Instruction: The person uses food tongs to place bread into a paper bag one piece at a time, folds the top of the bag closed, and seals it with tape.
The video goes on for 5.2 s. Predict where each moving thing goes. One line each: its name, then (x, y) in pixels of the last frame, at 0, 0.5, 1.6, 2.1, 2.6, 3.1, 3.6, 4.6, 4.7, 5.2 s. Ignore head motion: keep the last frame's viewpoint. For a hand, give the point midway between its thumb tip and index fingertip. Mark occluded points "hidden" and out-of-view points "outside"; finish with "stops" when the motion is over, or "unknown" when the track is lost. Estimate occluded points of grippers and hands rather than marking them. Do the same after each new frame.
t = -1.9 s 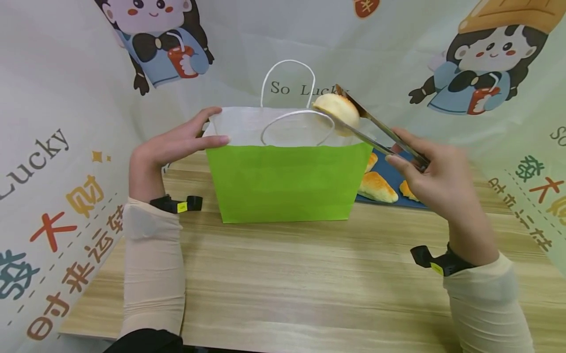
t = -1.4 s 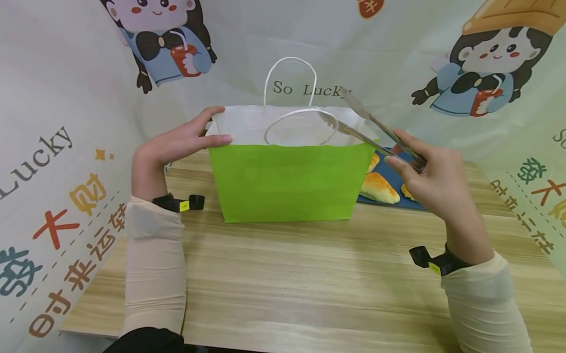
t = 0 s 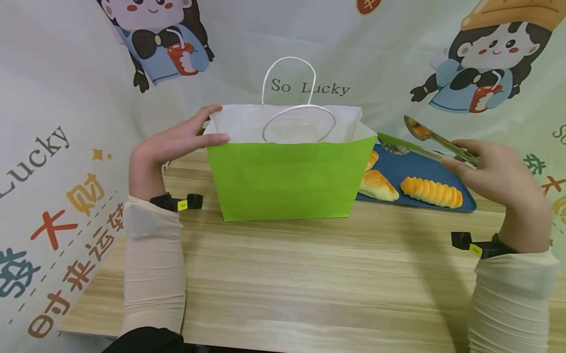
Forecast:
metal food tongs: (433, 146) (451, 175) (452, 186) (454, 181) (450, 171) (447, 161) (442, 143) (436, 102) (433, 98) (407, 93)
long ridged bread: (432, 192) (432, 192) (432, 188) (432, 182) (430, 172) (429, 162) (418, 143) (403, 89) (400, 83) (371, 74)
right hand: (427, 154) (443, 177) (445, 187) (441, 182) unknown

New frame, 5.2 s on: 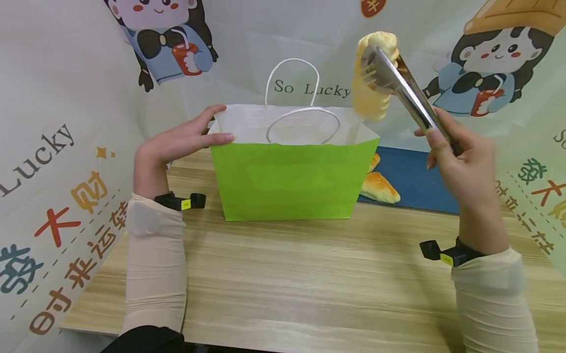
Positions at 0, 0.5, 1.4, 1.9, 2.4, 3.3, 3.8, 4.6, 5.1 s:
metal food tongs: (409, 96) (373, 110) (343, 128) (350, 125) (407, 102) (414, 117) (406, 135) (403, 162) (398, 167)
long ridged bread: (374, 76) (338, 92) (305, 111) hidden hidden hidden hidden hidden hidden
right hand: (413, 122) (381, 133) (353, 147) (359, 145) (406, 127) (413, 135) (406, 150) (396, 166) (391, 170)

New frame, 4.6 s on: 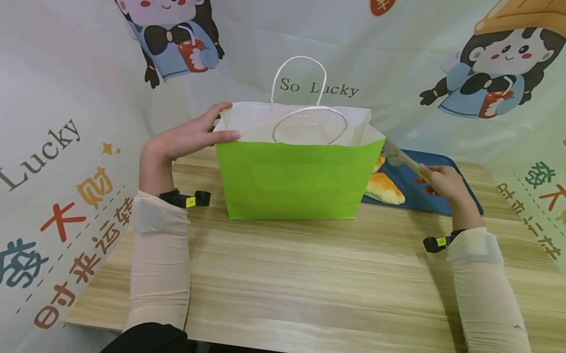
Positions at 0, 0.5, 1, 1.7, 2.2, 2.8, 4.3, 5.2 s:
metal food tongs: (409, 163) (403, 168) (396, 171) (394, 170) (395, 167) (408, 151) (419, 107) (404, 100)
golden croissant: (379, 163) (379, 163) (379, 163) hidden hidden (383, 153) (383, 104) (362, 94)
right hand: (402, 167) (396, 171) (384, 172) (381, 172) (385, 170) (400, 161) (415, 129) (403, 129)

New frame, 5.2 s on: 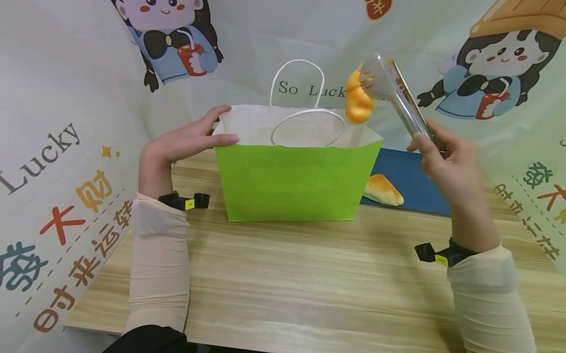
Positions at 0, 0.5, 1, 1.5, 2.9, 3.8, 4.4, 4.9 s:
metal food tongs: (401, 102) (369, 118) (371, 128) (386, 120) (391, 163) (384, 163) (386, 162) (396, 151)
golden croissant: (359, 96) (328, 110) (331, 118) hidden hidden hidden hidden hidden
sesame bun: hidden hidden hidden hidden hidden (369, 158) (371, 159) (373, 146)
right hand: (400, 130) (375, 141) (374, 145) (386, 139) (383, 164) (371, 165) (380, 164) (392, 157)

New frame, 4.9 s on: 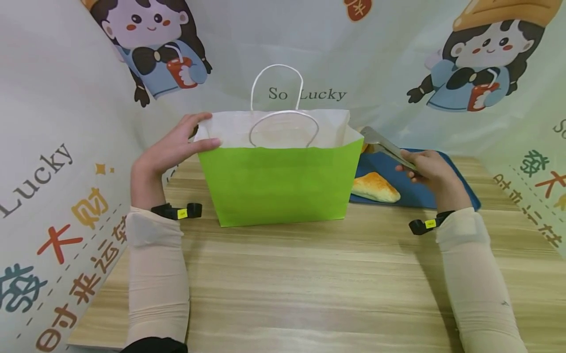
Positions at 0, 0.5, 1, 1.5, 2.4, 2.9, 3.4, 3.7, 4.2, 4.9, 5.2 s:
metal food tongs: (388, 149) (397, 133) (402, 117) (402, 108) (343, 113) (315, 125) (309, 127) (318, 121) (365, 106) (426, 111) (413, 139)
sesame bun: (365, 145) (361, 119) (361, 99) (357, 83) (296, 92) (269, 108) hidden hidden hidden hidden hidden
right hand: (385, 155) (393, 145) (399, 134) (401, 127) (355, 138) (331, 148) (329, 149) (340, 143) (382, 131) (428, 131) (418, 148)

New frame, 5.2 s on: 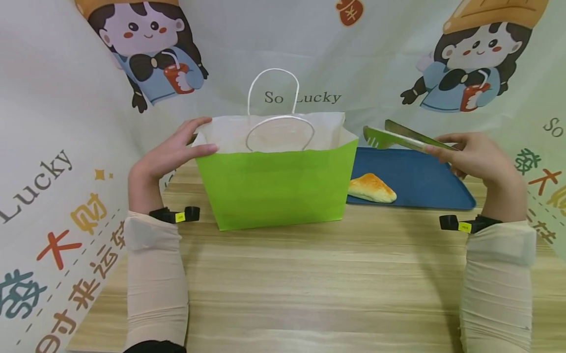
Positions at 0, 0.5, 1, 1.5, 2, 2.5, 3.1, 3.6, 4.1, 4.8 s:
metal food tongs: (407, 139) (406, 168) (394, 180) (389, 179) (386, 175) (391, 168) (398, 138) (403, 104) (376, 102) (338, 117)
triangular bread: (371, 189) (371, 189) (371, 189) (369, 182) (368, 177) (372, 171) (371, 135) (371, 93) (339, 90) (302, 102)
right hand: (411, 148) (403, 168) (391, 180) (382, 179) (381, 174) (386, 170) (394, 146) (407, 124) (390, 131) (357, 138)

